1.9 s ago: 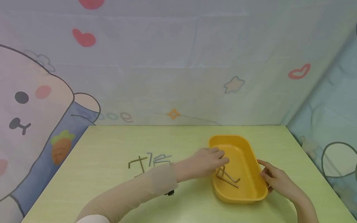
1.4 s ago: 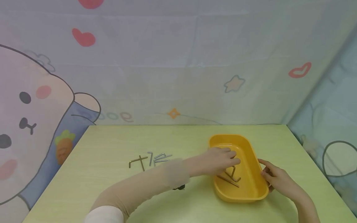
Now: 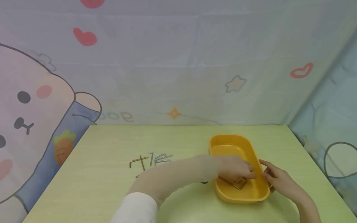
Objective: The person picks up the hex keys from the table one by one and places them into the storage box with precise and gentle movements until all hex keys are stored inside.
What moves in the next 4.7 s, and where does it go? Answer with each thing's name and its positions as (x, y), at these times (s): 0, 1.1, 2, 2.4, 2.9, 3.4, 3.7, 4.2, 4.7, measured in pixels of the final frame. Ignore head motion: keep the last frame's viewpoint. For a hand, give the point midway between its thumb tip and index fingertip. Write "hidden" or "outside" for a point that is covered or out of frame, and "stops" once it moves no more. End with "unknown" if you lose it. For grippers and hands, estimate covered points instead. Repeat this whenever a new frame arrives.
left hand: (243, 176) (243, 175) (243, 163) (240, 159) (225, 157) (218, 160) (214, 161) (202, 160) (194, 161)

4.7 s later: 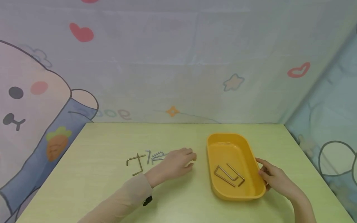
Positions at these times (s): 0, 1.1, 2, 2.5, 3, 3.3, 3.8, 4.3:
silver hex key: (172, 164) (172, 164) (172, 164) (175, 167) (176, 168) (176, 168) (177, 168) (180, 166)
left hand: (191, 160) (174, 159) (173, 159) (173, 158) (175, 158) stops

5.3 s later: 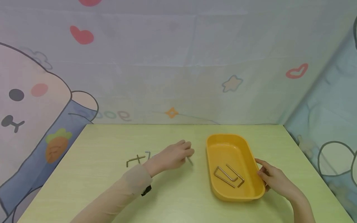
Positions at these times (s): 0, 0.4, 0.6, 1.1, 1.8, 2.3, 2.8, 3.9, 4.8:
silver hex key: (189, 160) (195, 156) (200, 154) (212, 151) (221, 152) (222, 157) (222, 160) (225, 165) (223, 164)
left hand: (181, 152) (188, 149) (192, 147) (205, 144) (214, 145) (217, 149) (220, 156) stops

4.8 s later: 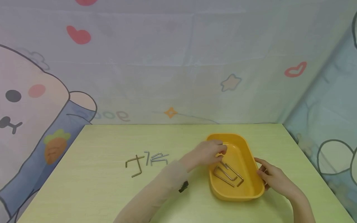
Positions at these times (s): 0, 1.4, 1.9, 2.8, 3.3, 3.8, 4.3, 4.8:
left hand: (218, 153) (204, 158) (195, 162) (180, 161) (174, 160) (168, 159) (165, 158) (165, 158)

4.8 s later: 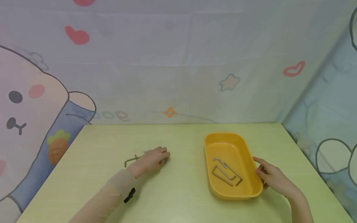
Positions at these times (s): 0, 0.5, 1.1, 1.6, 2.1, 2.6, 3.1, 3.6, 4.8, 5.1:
silver hex key: (164, 160) (164, 160) (164, 160) (165, 159) (167, 158) (172, 158) (178, 158) (184, 159) (210, 168) (218, 172)
left hand: (164, 157) (165, 157) (164, 156) (164, 155) (166, 153) (170, 153) (176, 153) (181, 155) (204, 162) (210, 165)

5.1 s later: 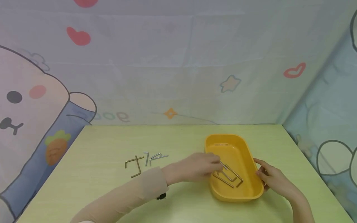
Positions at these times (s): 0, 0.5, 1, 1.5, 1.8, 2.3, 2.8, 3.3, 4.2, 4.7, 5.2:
silver hex key: (219, 173) (228, 176) (230, 177) (229, 181) (229, 185) (229, 187) (230, 188) (226, 186) stops
left hand: (211, 166) (222, 170) (226, 173) (227, 179) (225, 182) (226, 183) (227, 183) (227, 179) (219, 172) (207, 164) (197, 160)

